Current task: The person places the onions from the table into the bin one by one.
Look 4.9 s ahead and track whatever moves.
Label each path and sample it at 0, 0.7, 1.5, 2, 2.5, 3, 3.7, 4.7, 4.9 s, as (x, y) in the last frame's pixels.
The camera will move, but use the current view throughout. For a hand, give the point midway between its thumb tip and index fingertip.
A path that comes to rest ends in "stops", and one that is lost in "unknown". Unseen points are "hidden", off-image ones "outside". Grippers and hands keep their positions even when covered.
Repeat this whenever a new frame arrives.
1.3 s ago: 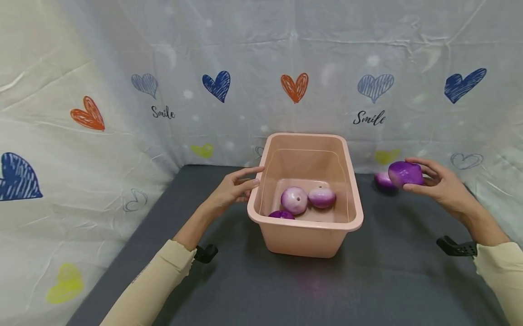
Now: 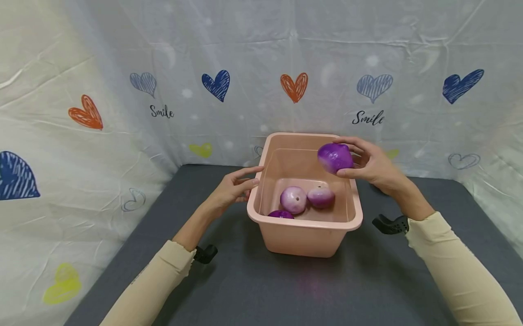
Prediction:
purple onion: (335, 158) (304, 209) stops
purple onion: (386, 182) (386, 182) (386, 182) (386, 182) (386, 182) (386, 182) (387, 183) (402, 183) (404, 182)
right hand: (318, 157) (332, 160) (377, 177) (388, 182) (382, 180) (372, 178) (365, 179) (382, 179) (385, 178)

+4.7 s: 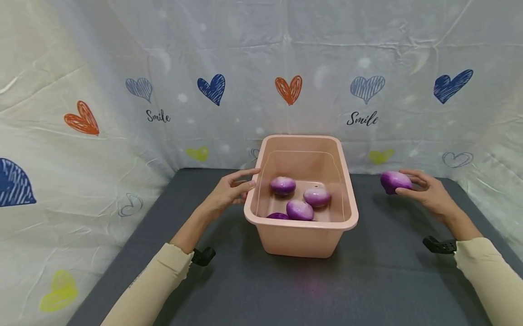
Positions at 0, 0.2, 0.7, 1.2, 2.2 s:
purple onion: (395, 182) (398, 181) (400, 177) (392, 171) (355, 157)
right hand: (378, 179) (380, 177) (383, 176) (376, 170) (341, 156)

